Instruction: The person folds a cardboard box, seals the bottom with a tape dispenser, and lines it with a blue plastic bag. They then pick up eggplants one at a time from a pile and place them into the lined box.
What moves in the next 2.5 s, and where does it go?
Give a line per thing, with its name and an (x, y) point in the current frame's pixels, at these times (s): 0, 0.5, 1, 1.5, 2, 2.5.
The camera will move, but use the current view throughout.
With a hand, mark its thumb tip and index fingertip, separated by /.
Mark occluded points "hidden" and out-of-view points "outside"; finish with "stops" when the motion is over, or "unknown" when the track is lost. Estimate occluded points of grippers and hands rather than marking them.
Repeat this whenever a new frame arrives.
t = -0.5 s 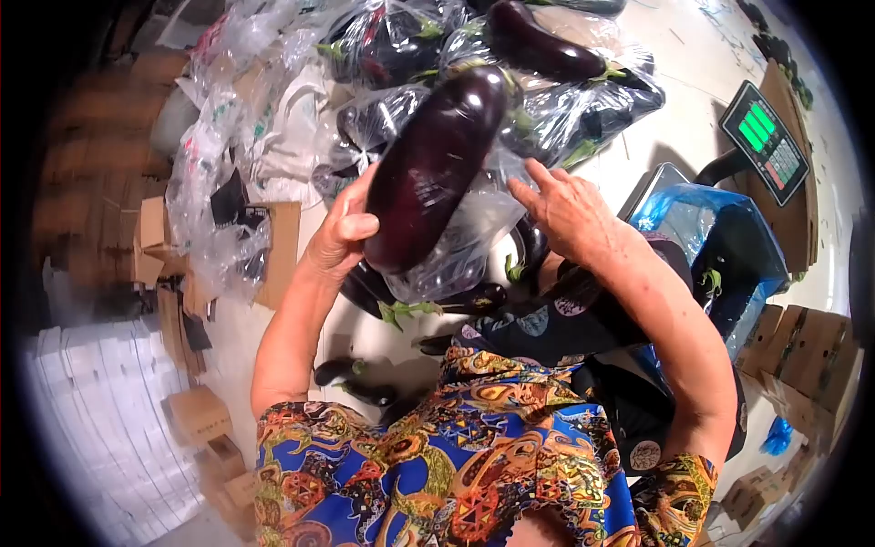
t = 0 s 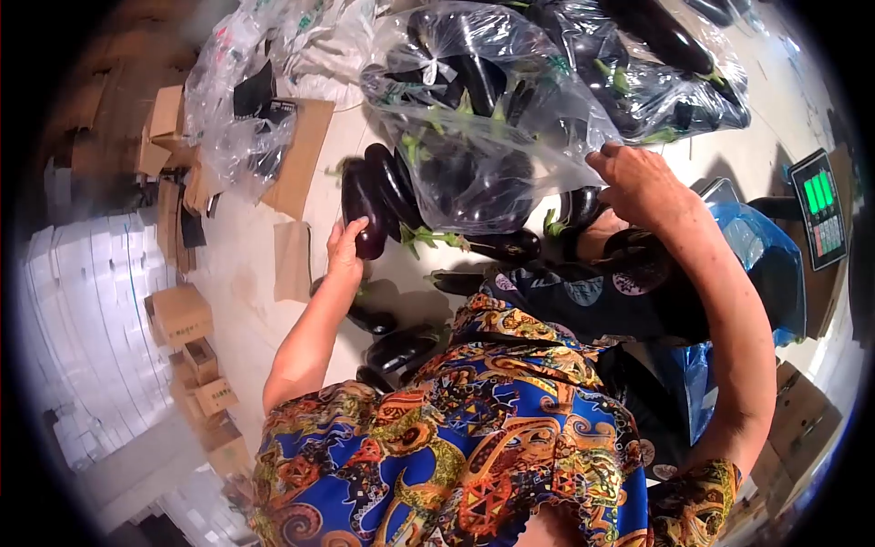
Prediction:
plump dark purple eggplant: (361, 205) (366, 185) (366, 185) (366, 185) (366, 185) hidden
long curved eggplant with green stem: hidden hidden (525, 104) (506, 42) (623, 23) (818, 318)
clear plastic bag of eggplants: (468, 130) (465, 118) (471, 97) (502, 127) (609, 136) (609, 136)
left hand: (363, 219)/(355, 212) (372, 189)/(366, 175) (525, 146)/(547, 138) (480, 27)/(476, 5) (546, 51)/outside (736, 210)/(751, 188)
right hand: (612, 190)/(599, 164) (565, 212)/(557, 208) (570, 202)/(567, 193) (574, 192)/(591, 177) (716, 81)/(626, 54) (843, 331)/(829, 286)

